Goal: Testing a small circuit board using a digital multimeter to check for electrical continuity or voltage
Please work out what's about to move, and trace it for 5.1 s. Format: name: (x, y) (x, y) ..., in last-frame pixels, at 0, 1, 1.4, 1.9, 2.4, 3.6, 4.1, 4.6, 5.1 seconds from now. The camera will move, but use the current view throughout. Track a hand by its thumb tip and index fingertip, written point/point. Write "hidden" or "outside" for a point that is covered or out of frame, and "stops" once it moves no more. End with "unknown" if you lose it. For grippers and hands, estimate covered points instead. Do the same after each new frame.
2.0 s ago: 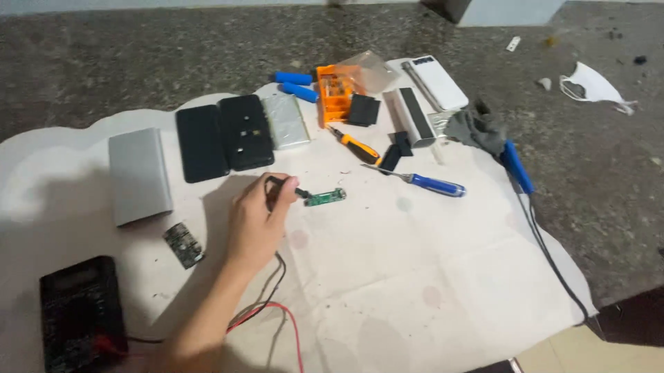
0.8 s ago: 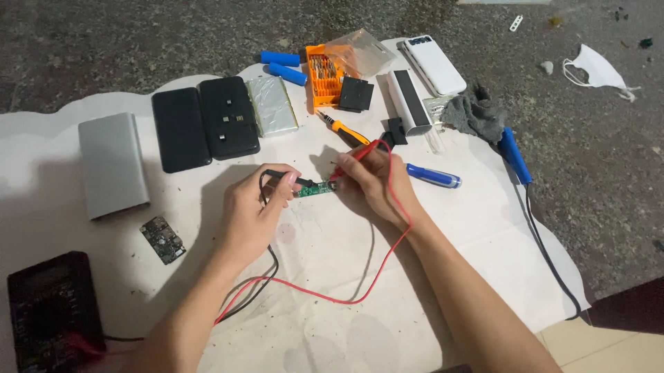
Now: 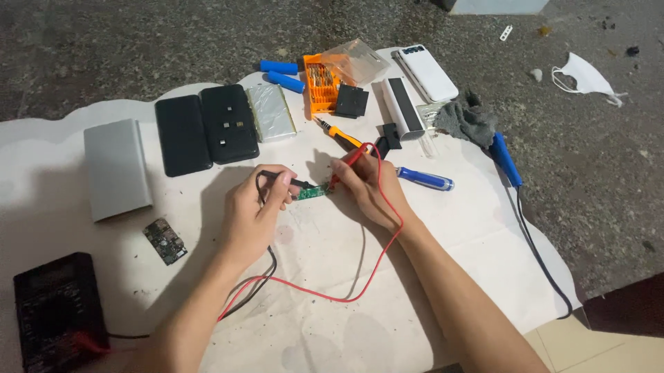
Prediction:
black multimeter probe: (292, 181) (275, 180) (276, 181) (275, 180) (277, 183) (281, 182) stops
left hand: (286, 175)/(292, 180) (270, 169)/(274, 180) (273, 170)/(275, 177) (274, 172)/(274, 177) (275, 173)/(276, 179) (281, 176)/(276, 178) (281, 175)/(279, 177) (285, 179)/(282, 180) (281, 176)/(279, 184)
right hand: (336, 165)/(336, 175) (345, 154)/(345, 169) (341, 155)/(340, 167) (336, 161)/(335, 169) (338, 159)/(337, 169) (334, 161)/(334, 169) (336, 160)/(335, 170) (333, 159)/(334, 174) (339, 155)/(335, 161)

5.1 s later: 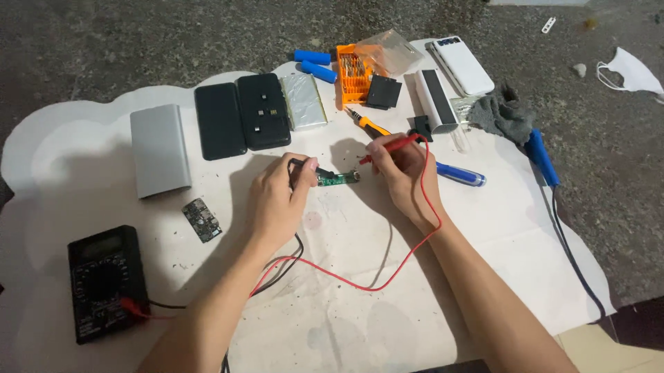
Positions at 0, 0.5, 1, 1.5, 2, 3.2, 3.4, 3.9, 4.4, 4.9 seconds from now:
black multimeter probe: (314, 170) (299, 163) (305, 167) (315, 172) (312, 171) (317, 173) (316, 172) (311, 167) stops
red multimeter probe: (389, 147) (392, 150) (379, 157) (388, 150) (377, 158) (369, 164) (375, 160) stops
left hand: (313, 162)/(311, 170) (287, 151)/(296, 161) (300, 153)/(304, 163) (316, 163)/(314, 169) (314, 163)/(311, 167) (319, 164)/(317, 167) (319, 164)/(317, 168) (312, 157)/(309, 161) (311, 158)/(310, 158) (310, 159)/(306, 163)
right hand: (371, 144)/(366, 150) (376, 140)/(369, 153) (369, 147)/(367, 171) (379, 142)/(369, 161) (363, 156)/(362, 173) (353, 158)/(354, 170) (365, 148)/(355, 163) (360, 158)/(362, 168) (356, 155)/(354, 168) (364, 151)/(353, 158)

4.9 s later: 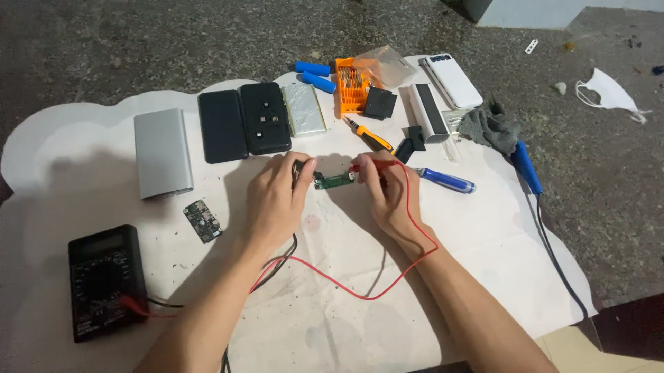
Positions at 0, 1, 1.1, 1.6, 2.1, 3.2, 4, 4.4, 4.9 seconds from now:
left hand: (313, 164)/(308, 167) (309, 159)/(309, 158) (315, 163)/(315, 164) (318, 166)/(310, 168) (321, 168)/(317, 170) (306, 161)/(307, 164) (319, 164)/(311, 167) (311, 160)/(310, 164) (302, 156)/(304, 161)
right hand: (364, 158)/(353, 165) (355, 166)/(354, 177) (358, 158)/(353, 171) (363, 156)/(354, 168) (350, 164)/(349, 176) (355, 161)/(352, 174) (354, 160)/(345, 170) (362, 156)/(351, 170) (346, 170)/(353, 186)

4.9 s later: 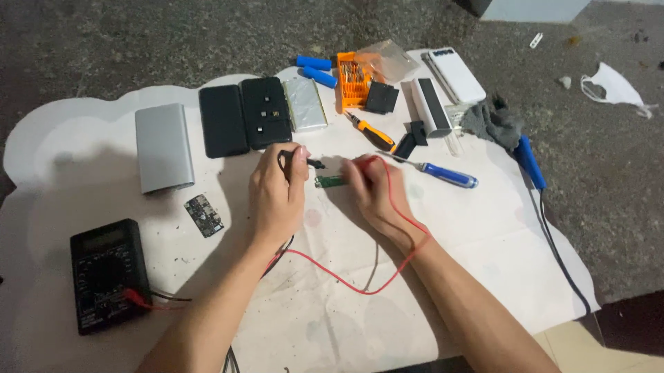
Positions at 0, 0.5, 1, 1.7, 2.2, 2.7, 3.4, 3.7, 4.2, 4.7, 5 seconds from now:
black multimeter probe: (306, 161) (312, 167) (312, 169) (318, 169) (318, 167) (316, 167) (317, 168) (317, 168) (313, 167) stops
red multimeter probe: (361, 164) (359, 164) (363, 163) (369, 159) (368, 158) (372, 156) (374, 156) (367, 158) (397, 138) (384, 148) (383, 155)
left hand: (300, 150)/(302, 155) (310, 153)/(307, 162) (315, 158)/(309, 164) (322, 160)/(315, 164) (324, 162)/(315, 165) (323, 160)/(314, 165) (323, 158)/(314, 166) (322, 161)/(313, 167) (318, 158)/(311, 166) (308, 154)/(308, 163) (307, 152)/(308, 162)
right hand: (344, 164)/(352, 180) (342, 164)/(343, 174) (346, 159)/(347, 170) (355, 155)/(353, 174) (355, 157)/(356, 172) (357, 153)/(359, 170) (358, 156)/(357, 175) (348, 154)/(351, 178) (384, 135)/(374, 150) (393, 126)/(378, 144) (390, 127)/(372, 155)

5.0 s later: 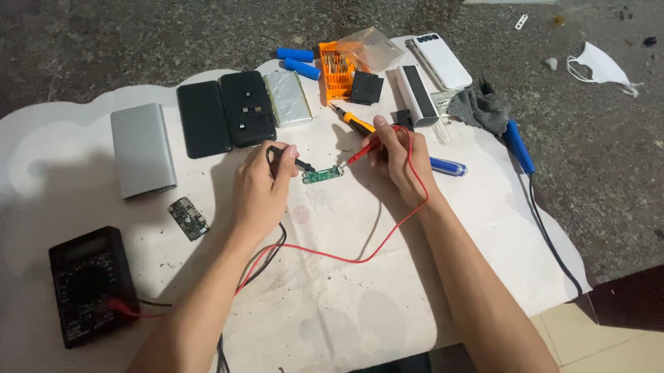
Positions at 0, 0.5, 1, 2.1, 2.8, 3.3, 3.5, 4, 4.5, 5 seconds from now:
black multimeter probe: (295, 161) (294, 161) (296, 163) (293, 165) (294, 173) (289, 166) (293, 165) (285, 158) (289, 162) (280, 163)
red multimeter probe: (370, 146) (368, 147) (357, 149) (357, 147) (354, 150) (361, 153) (361, 152) (352, 158) (353, 154) (374, 148)
left hand: (291, 147)/(294, 158) (291, 148)/(292, 157) (292, 152)/(297, 159) (291, 149)/(294, 162) (306, 157)/(303, 166) (280, 146)/(294, 158) (288, 146)/(296, 162) (267, 136)/(283, 150) (282, 141)/(287, 156) (272, 139)/(279, 159)
right hand: (376, 118)/(359, 147) (372, 121)/(359, 148) (359, 131)/(354, 154) (361, 128)/(353, 152) (352, 142)/(348, 149) (365, 135)/(365, 158) (363, 129)/(356, 153) (349, 139)/(345, 156) (347, 135)/(344, 156) (375, 124)/(370, 151)

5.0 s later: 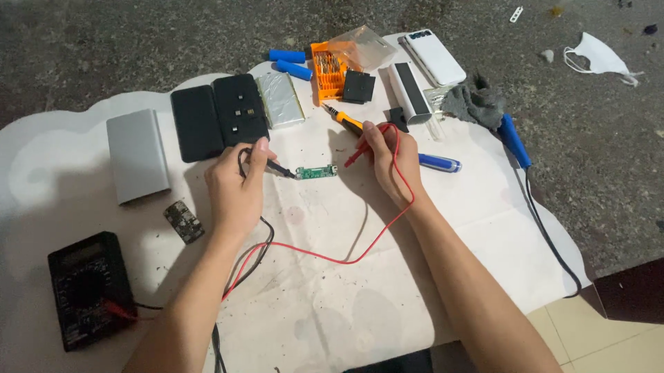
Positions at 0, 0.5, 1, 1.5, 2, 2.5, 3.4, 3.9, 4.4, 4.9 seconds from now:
black multimeter probe: (271, 164) (260, 161) (259, 158) (256, 158) (247, 156) (265, 163) (300, 170) (292, 169) (287, 168) (293, 170)
red multimeter probe: (366, 146) (359, 148) (352, 152) (353, 153) (358, 150) (360, 148) (362, 153) (378, 147) stops
small green circuit board: (316, 172) (311, 172) (307, 173) (308, 174) (337, 167) (340, 176) stops
left hand: (262, 140)/(270, 160) (247, 136)/(258, 156) (240, 136)/(257, 154) (238, 135)/(254, 155) (223, 134)/(244, 151) (247, 137)/(262, 156) (293, 153)/(299, 166) (286, 150)/(292, 164) (278, 148)/(286, 164) (288, 150)/(294, 162)
right hand: (366, 122)/(362, 149) (359, 129)/(352, 152) (353, 135)/(348, 154) (351, 133)/(352, 158) (358, 135)/(360, 161) (359, 129)/(352, 153) (359, 132)/(359, 155) (372, 126)/(372, 148) (379, 128)/(378, 154) (381, 127)/(380, 152)

